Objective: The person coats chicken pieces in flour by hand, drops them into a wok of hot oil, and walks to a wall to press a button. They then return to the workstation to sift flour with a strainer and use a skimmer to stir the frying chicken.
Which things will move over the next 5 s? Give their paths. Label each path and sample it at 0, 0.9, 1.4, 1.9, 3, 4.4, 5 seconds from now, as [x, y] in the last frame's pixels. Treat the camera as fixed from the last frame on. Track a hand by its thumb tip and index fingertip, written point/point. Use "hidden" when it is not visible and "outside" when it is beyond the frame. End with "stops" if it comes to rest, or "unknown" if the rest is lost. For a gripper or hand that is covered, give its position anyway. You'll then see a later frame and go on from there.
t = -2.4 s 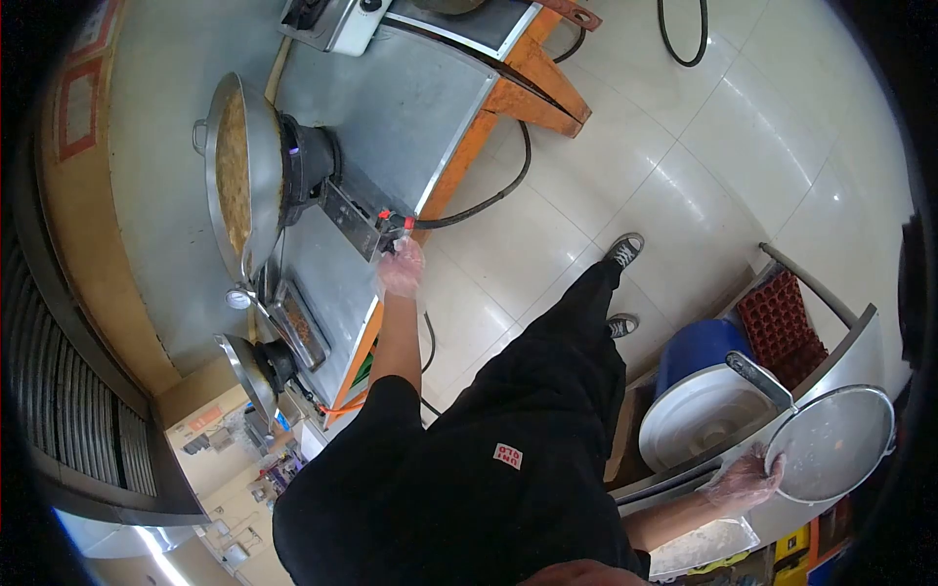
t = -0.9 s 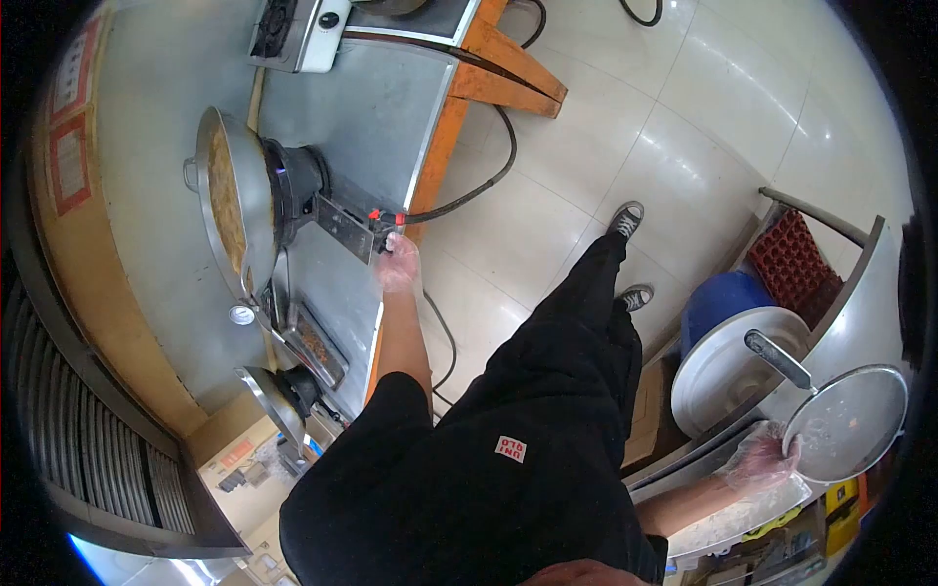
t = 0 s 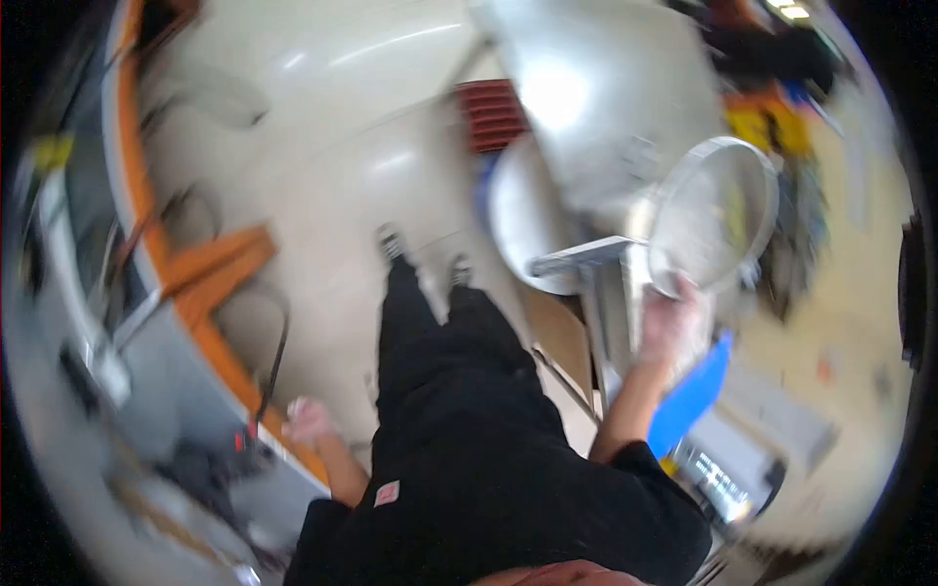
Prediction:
round metal flour sieve with handle: [712, 217] [680, 312] [679, 286] [685, 295] hidden hidden hidden
left hand: [281, 423]/[291, 419] [341, 452]/[361, 442] [380, 486]/[393, 477] [395, 501]/[406, 495] [493, 512]/[489, 508] [500, 513]/[498, 506] [484, 513]/[483, 503]
right hand: [681, 281]/[676, 264] [672, 350]/[655, 348] [662, 326]/[664, 326] [693, 331]/[692, 329] outside outside outside

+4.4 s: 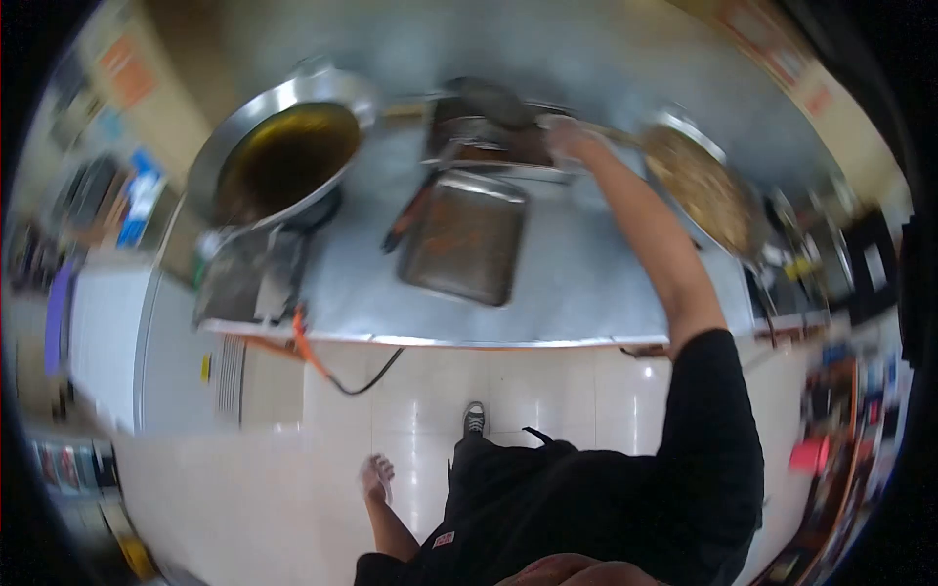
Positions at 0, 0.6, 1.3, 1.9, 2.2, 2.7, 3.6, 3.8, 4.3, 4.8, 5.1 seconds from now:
dark fine-mesh skimmer: [491, 103] [726, 105] [708, 163] [757, 167] [762, 147] [760, 164] [767, 172] [756, 172] [763, 158] [525, 68] [489, 105]
left hand: [370, 457]/[379, 456] [384, 437]/[394, 440] [386, 441]/[395, 446] [384, 437]/[392, 440] [381, 430]/[388, 434] [376, 446]/[385, 452] [382, 429]/[390, 435] [377, 430]/[385, 435] [377, 437]/[383, 442] [429, 383]/[437, 386] [489, 327]/[485, 323]
right hand: [552, 143]/[550, 137] [767, 174]/[764, 165] [758, 202]/[758, 203] [822, 200]/[808, 185] [815, 192]/[810, 184] [774, 218]/[772, 218] [795, 236]/[793, 233] [786, 231]/[784, 226] [796, 238]/[796, 226] [620, 135]/[619, 123] [520, 174]/[528, 156]

